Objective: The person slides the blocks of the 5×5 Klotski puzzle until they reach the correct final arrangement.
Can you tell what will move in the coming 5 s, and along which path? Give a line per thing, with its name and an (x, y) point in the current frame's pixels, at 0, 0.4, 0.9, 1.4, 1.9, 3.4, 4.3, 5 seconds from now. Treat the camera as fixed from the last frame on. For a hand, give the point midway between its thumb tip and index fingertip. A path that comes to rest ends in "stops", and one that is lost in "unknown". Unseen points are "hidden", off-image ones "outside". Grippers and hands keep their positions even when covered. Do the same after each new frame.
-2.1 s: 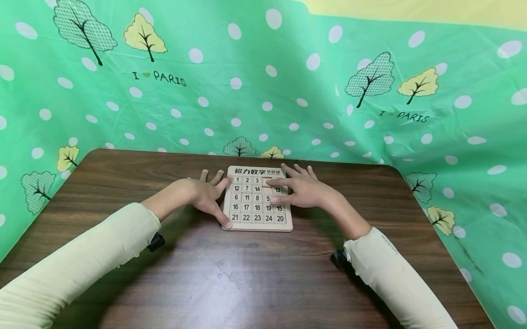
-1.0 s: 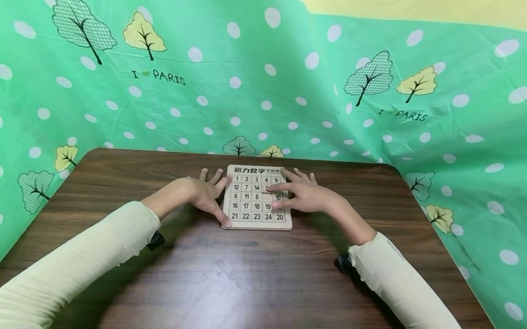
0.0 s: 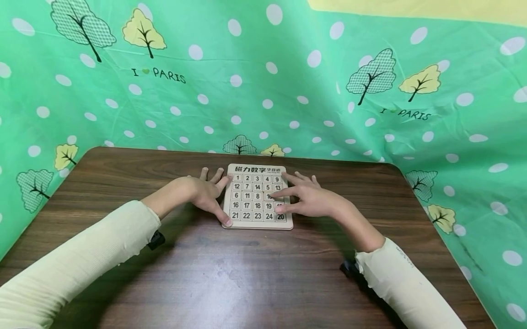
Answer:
wooden tile number 8: (258, 196) (258, 196) (258, 196) (258, 196) (258, 196) (259, 196) hidden (269, 197)
wooden tile number 11: (247, 196) (247, 196) (247, 196) (247, 196) (247, 196) (247, 196) (248, 196) (258, 196)

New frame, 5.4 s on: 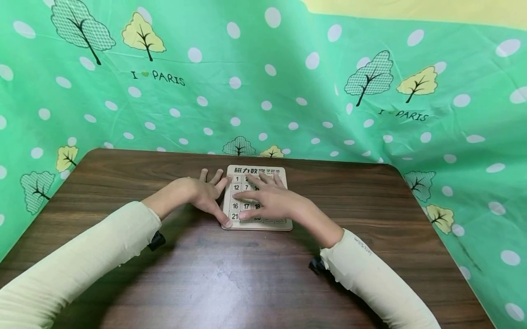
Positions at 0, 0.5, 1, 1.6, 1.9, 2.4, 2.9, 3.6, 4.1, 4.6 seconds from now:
right hand: (244, 207) (253, 205) (244, 200) (244, 209) (242, 193) (242, 203) (268, 190) (264, 190) (246, 189) (266, 190)

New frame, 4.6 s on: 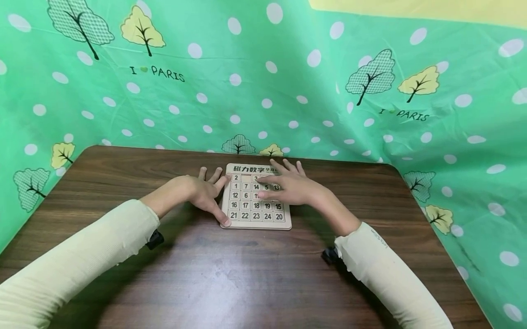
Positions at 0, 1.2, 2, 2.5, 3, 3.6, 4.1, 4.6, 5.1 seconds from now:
right hand: (265, 188) (268, 190) (275, 196) (276, 190) (283, 197) (281, 190) (283, 196) (283, 199) (278, 193)

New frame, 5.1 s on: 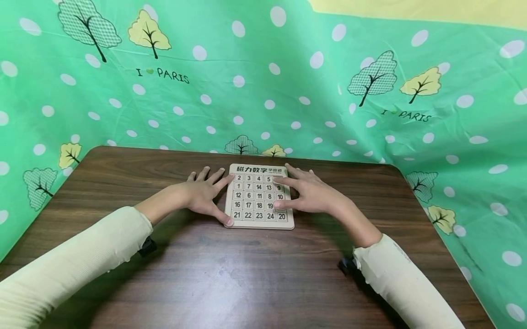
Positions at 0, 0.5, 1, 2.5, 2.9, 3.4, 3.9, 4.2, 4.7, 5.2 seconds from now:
wooden tile number 3: (249, 178) (249, 178) (249, 178) (250, 177) (259, 179) hidden hidden hidden hidden hidden
right hand: (281, 193) (279, 191) (280, 189) (261, 188) (269, 188) (255, 188) (260, 188) (260, 188) (247, 195) (251, 191)

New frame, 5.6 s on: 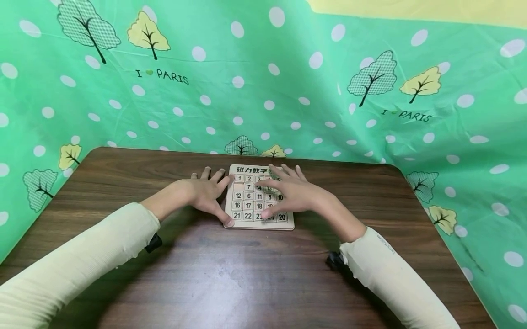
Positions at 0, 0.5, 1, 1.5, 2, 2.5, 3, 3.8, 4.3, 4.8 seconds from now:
wooden tile number 6: (249, 196) (249, 196) (249, 196) (249, 196) (249, 196) (249, 196) (249, 196) (248, 196) (239, 196) (238, 195)
right hand: (265, 200) (273, 214) (285, 206) (289, 201) (285, 204) (260, 204) (251, 208) (253, 204) (250, 208) (254, 198)

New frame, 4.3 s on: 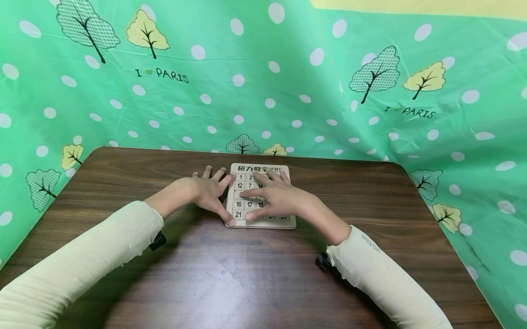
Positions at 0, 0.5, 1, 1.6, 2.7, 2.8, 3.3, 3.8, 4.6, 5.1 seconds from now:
right hand: (251, 207) (255, 197) (256, 197) (260, 200) unknown

